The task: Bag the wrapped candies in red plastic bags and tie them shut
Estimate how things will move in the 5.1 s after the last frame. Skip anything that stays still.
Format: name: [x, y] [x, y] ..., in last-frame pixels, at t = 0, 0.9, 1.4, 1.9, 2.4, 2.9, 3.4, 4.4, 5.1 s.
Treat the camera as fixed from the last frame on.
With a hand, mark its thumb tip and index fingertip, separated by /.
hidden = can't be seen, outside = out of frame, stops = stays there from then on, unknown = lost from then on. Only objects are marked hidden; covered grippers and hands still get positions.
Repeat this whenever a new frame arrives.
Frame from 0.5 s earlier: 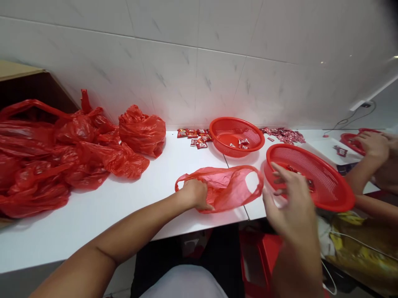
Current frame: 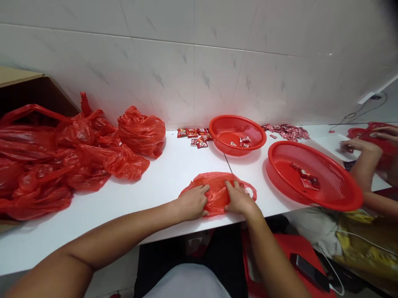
red plastic bag: [216, 192] [211, 190] [204, 193] [200, 192] [201, 191] [201, 190] [198, 189] [195, 199] [185, 205]
large red plastic colander: [313, 175] [312, 174] [272, 141] [230, 152] [323, 161] [318, 170] [313, 179] stops
left hand: [208, 214]/[204, 209] [206, 202]/[213, 199] [178, 195]/[178, 193] [170, 184]/[174, 188] [169, 185]/[172, 191] [164, 181]/[166, 185] [181, 163]/[180, 169] [198, 176]/[195, 164] [190, 172]/[195, 182]
right hand: [228, 210]/[223, 182] [316, 196]/[314, 198] [279, 188]/[287, 194] [250, 187]/[262, 177] [319, 196]/[319, 199] unknown

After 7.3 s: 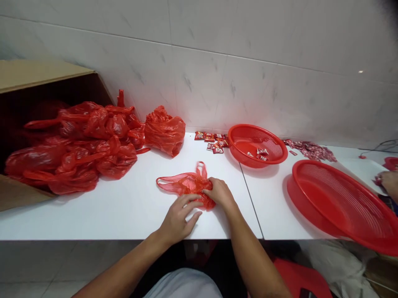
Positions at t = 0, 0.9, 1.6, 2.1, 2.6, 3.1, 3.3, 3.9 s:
red plastic bag: [192, 187] [209, 183] [211, 196] [211, 196] [212, 197] [216, 208] [218, 211] [219, 220]
bunch of empty red plastic bags: hidden hidden hidden hidden hidden [189, 164] [189, 164] [194, 177]
left hand: [198, 213]/[204, 203] [188, 190]/[199, 184] [197, 203]/[203, 208] [198, 212]/[204, 211] [199, 199]/[192, 203] [199, 213]/[201, 185] [199, 212]/[199, 196] [198, 217]/[204, 200]
right hand: [204, 191]/[206, 183] [215, 215]/[232, 188] [235, 192]/[232, 196] [202, 213]/[196, 212] [227, 206]/[231, 183] [231, 214]/[234, 197] [260, 212]/[267, 199] [230, 196]/[251, 173]

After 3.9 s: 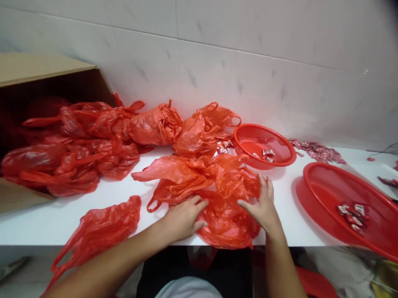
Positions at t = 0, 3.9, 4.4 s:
bunch of empty red plastic bags: [199, 178] [184, 108] [184, 115]
left hand: [204, 222]/[210, 203] [191, 123]/[190, 109] unknown
right hand: [238, 199]/[260, 175] [180, 108]/[179, 106] [259, 161]/[263, 146]

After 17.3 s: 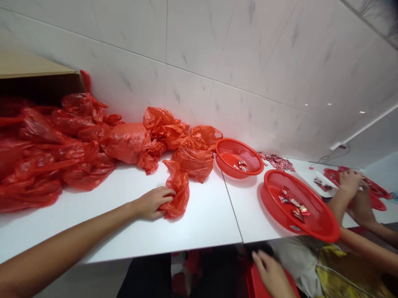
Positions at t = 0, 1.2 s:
red plastic bag: [177, 191] [213, 201]
left hand: [168, 212]/[175, 209] [203, 214]/[197, 198]

